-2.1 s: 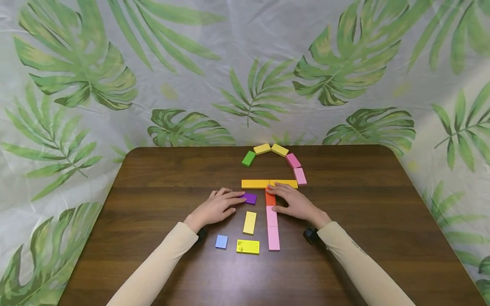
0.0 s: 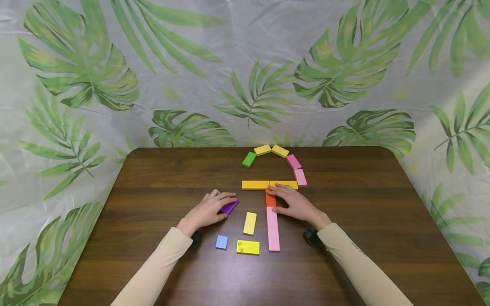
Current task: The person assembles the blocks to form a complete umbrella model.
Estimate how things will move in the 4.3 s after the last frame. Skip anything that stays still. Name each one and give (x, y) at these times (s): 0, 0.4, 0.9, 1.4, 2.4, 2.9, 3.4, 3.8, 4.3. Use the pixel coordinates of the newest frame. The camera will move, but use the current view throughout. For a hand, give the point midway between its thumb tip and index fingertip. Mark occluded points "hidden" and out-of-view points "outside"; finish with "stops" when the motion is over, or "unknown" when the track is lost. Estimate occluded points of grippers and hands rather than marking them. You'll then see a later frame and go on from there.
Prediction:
purple block: (230, 207) (227, 205) (230, 189) (235, 180) (239, 175) stops
left hand: (237, 207) (237, 204) (239, 188) (244, 178) (244, 174) (245, 173) (244, 173) (244, 173) (237, 177)

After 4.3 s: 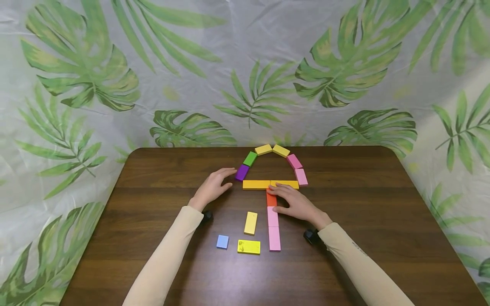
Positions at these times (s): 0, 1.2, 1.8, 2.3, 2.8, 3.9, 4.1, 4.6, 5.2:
bright yellow patterned block: (249, 247) (249, 247) (249, 247) (250, 252) (261, 262) (266, 264) stops
left hand: (238, 177) (249, 230) (251, 249) (252, 252) (263, 261) (270, 267) (270, 267) (269, 263) (252, 229)

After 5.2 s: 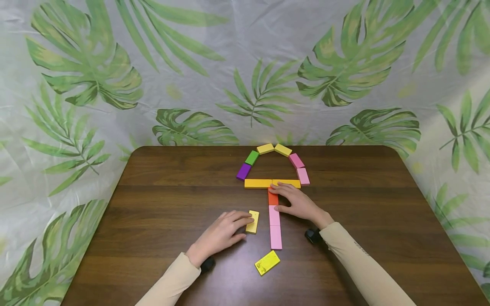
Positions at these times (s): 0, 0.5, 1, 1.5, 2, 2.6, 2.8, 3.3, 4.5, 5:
pale yellow block: (252, 222) (252, 222) (250, 225) (246, 233) (245, 237) (243, 247) (243, 251) (245, 257) stops
left hand: (254, 228) (257, 223) (256, 226) (253, 235) (252, 239) (250, 252) (249, 256) (252, 262) (253, 259) (241, 244)

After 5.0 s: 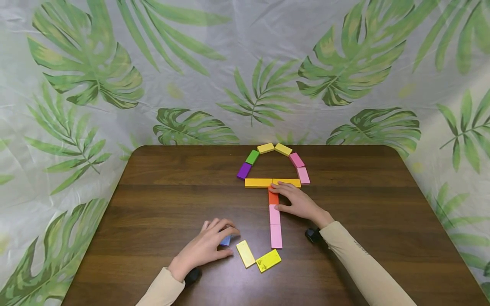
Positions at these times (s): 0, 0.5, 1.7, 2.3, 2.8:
small blue square block: (225, 240) (224, 239) (238, 234) stops
left hand: (241, 243) (233, 238) (245, 233) (245, 234) (243, 228)

